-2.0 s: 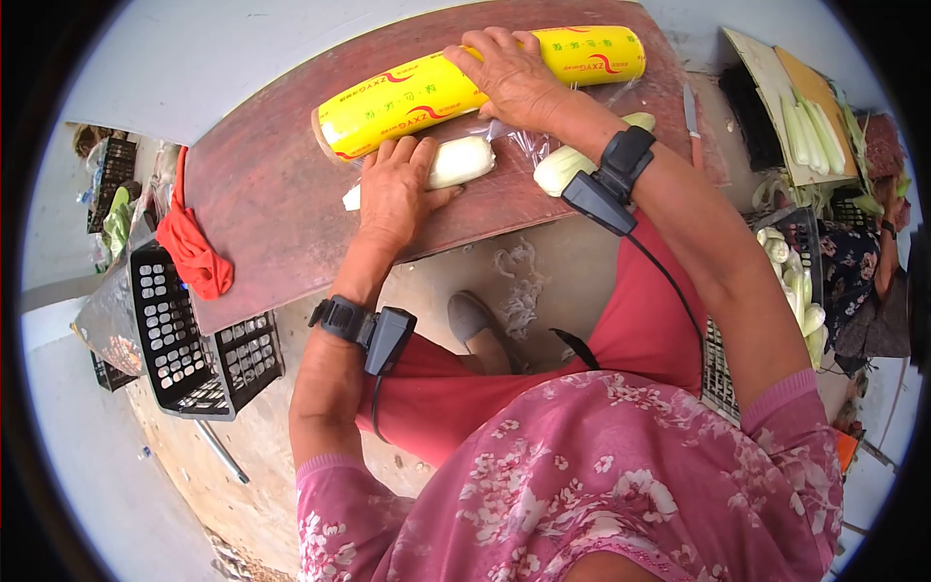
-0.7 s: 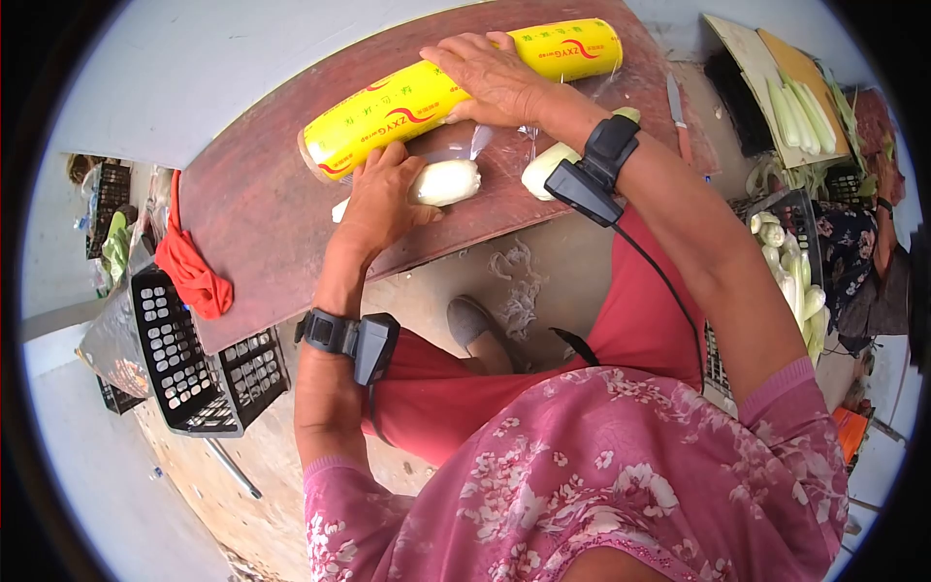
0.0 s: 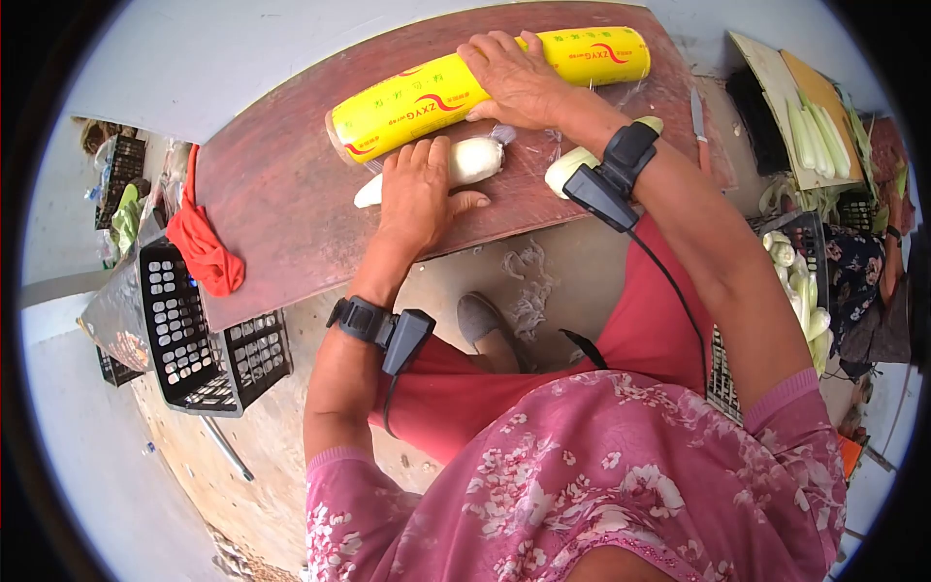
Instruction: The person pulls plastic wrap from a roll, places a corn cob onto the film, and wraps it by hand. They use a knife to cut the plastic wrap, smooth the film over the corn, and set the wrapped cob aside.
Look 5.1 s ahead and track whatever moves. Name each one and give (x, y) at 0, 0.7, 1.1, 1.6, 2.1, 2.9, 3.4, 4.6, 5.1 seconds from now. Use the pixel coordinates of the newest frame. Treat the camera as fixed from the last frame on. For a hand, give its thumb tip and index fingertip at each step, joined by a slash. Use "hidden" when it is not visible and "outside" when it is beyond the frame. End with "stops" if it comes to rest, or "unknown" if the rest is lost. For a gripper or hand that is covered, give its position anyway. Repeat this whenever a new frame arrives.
pale green corn cob: (596, 157) (596, 157) (596, 157) (596, 157) (601, 158) (620, 162) (623, 163) (630, 177) (629, 176)
left hand: (477, 194)/(445, 140) (477, 195)/(453, 146) (472, 199)/(453, 151) (477, 201)/(448, 139) (470, 199)/(444, 140) (462, 195)/(450, 143) (460, 187)/(452, 138) stops
right hand: (478, 113)/(463, 52) (476, 104)/(460, 50) (471, 97)/(456, 47) (475, 84)/(460, 49) (595, 201)/(579, 153) (620, 191)/(594, 156) (621, 186)/(604, 150) (636, 195)/(606, 162) (636, 190)/(602, 159)

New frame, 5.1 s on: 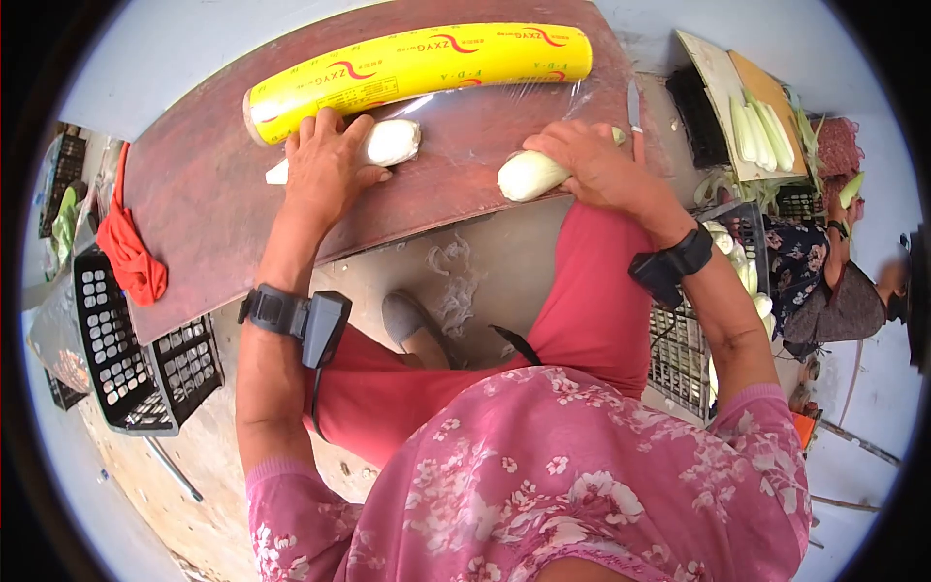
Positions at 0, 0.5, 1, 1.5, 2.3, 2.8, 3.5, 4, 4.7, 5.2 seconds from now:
knife with reddish handle: (636, 127) (636, 127) (636, 127) (636, 127) (636, 127) (637, 128) (676, 137) (479, 168) (452, 143) (444, 147)
right hand: (566, 179)/(530, 147) (575, 187)/(549, 138) (643, 119)/(644, 82) (633, 117)/(624, 97) (536, 83)/(528, 68) (633, 148)/(646, 154) (667, 151)/(660, 150) (511, 210)/(489, 174) (475, 164)/(454, 136) (468, 174)/(452, 152)

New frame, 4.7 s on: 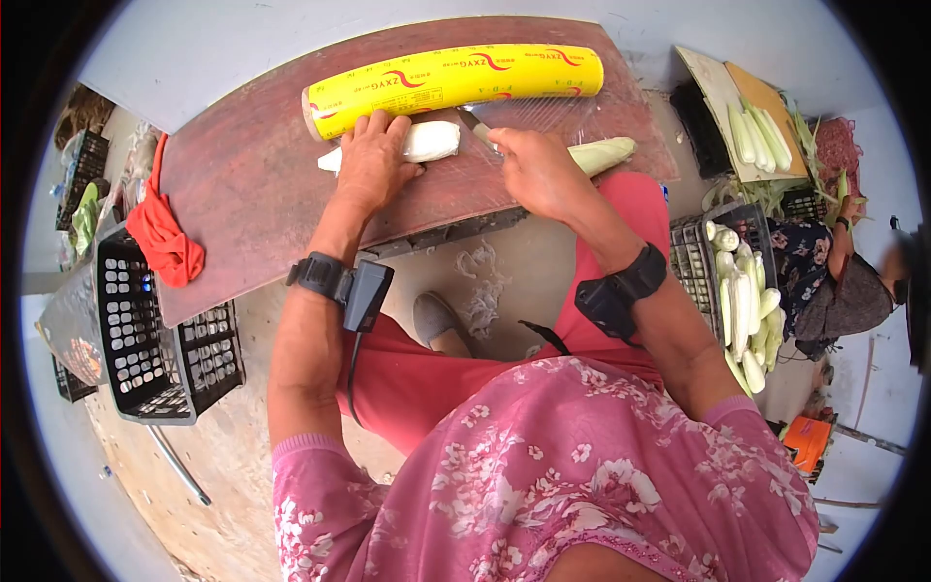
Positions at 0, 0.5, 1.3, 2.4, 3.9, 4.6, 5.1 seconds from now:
white corn cob: (393, 147) (392, 147) (392, 145) (389, 147) (396, 167) stops
knife with reddish handle: (490, 140) (483, 144) (613, 126) (539, 63) (416, 108) (412, 123) (407, 129)
left hand: (413, 170)/(407, 126) (412, 169)/(406, 125) (411, 169)/(406, 122) (429, 168)/(406, 124) (428, 183)/(415, 141) stops
right hand: (512, 156)/(492, 133) (507, 163)/(491, 147) (628, 158)/(630, 134) (541, 85)/(548, 80) (437, 109)/(436, 103) (434, 123)/(424, 118) (429, 127)/(423, 128)

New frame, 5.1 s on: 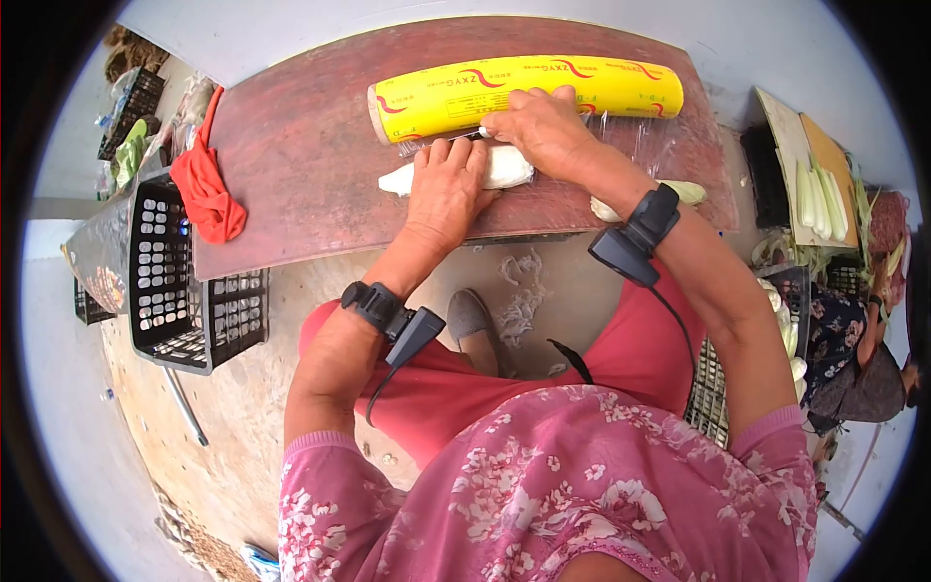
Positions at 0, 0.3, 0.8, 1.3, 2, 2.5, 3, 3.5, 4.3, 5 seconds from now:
white corn cob: (458, 172) (461, 171) (461, 168) (454, 182) (453, 199) (443, 222) (477, 278) (512, 302) (612, 308) (659, 315)
knife with reddish handle: (477, 132) (477, 131) (557, 134) (633, 148) (695, 150) stops
left hand: (487, 195)/(484, 146) (491, 192)/(485, 145) (490, 191)/(482, 146) (478, 209)/(475, 160) (471, 234)/(471, 179) (458, 251)/(460, 202) (497, 277)/(490, 260) (522, 295)/(535, 264) (618, 376)/(599, 331) (570, 370)/(564, 344)
right hand: (500, 134)/(494, 133) (499, 128)/(493, 129) (579, 135)/(572, 136) (651, 150)/(642, 143) (695, 158)/(704, 155) (536, 132)/(531, 70) (554, 127)/(547, 74) (614, 255)/(520, 222) (658, 265)/(613, 199) (743, 233)/(715, 198)

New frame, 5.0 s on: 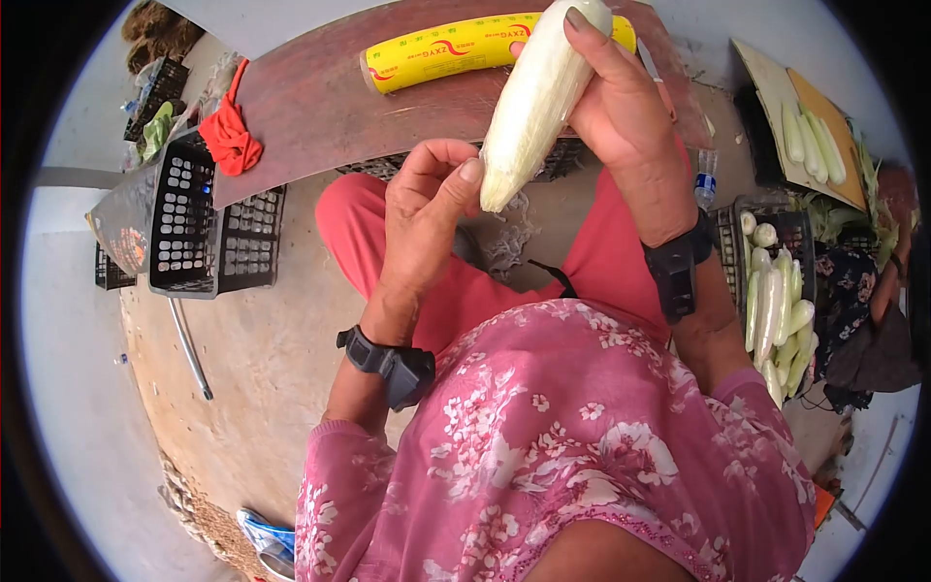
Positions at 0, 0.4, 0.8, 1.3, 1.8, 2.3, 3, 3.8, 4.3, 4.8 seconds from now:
white corn cob: (541, 102) (546, 96) (546, 89) (541, 71) (525, 84) (521, 95) (514, 104) (510, 115) (522, 110) (543, 94)
left hand: (475, 163)/(475, 153) (496, 184)/(482, 161) (481, 186)/(482, 177) (466, 158)/(454, 152) (451, 166)/(440, 164) (441, 159)/(436, 152) (457, 189)/(458, 141) (448, 180)/(458, 172) (455, 201)/(448, 191) (448, 206)/(438, 201)
right hand: (576, 15)/(556, 10) (580, 19)/(562, 8) (578, 16)/(565, 5) (574, 20)/(573, 6) (545, 41)/(553, 16) (554, 44)/(561, 18) (559, 37)/(556, 25) (573, 52)/(537, 27) (575, 54)/(547, 23) (574, 34)/(561, 11)

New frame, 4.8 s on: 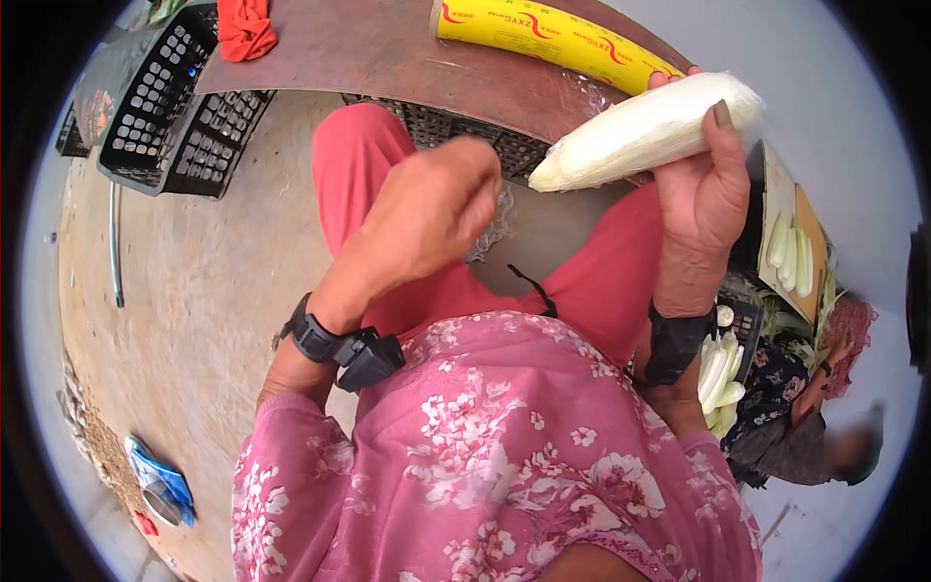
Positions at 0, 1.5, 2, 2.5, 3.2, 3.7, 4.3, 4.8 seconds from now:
white corn cob: (647, 132) (615, 139) (576, 100) (574, 129) (561, 164) (622, 184) (622, 183) (608, 179)
left hand: (495, 191)/(484, 181) (593, 215)/(569, 131) (576, 200)/(549, 119) (536, 180)/(508, 115) (553, 266)/(545, 188) (562, 283)/(586, 234) (538, 281)/(588, 248) (596, 282)/(611, 235)
right hand: (720, 108)/(702, 73) (626, 143)/(637, 86) (629, 182)/(625, 52) (670, 112)/(652, 50) (809, 215)/(651, 17) (652, 156)/(680, 86) (738, 156)/(632, 58) (676, 66)/(607, 68)

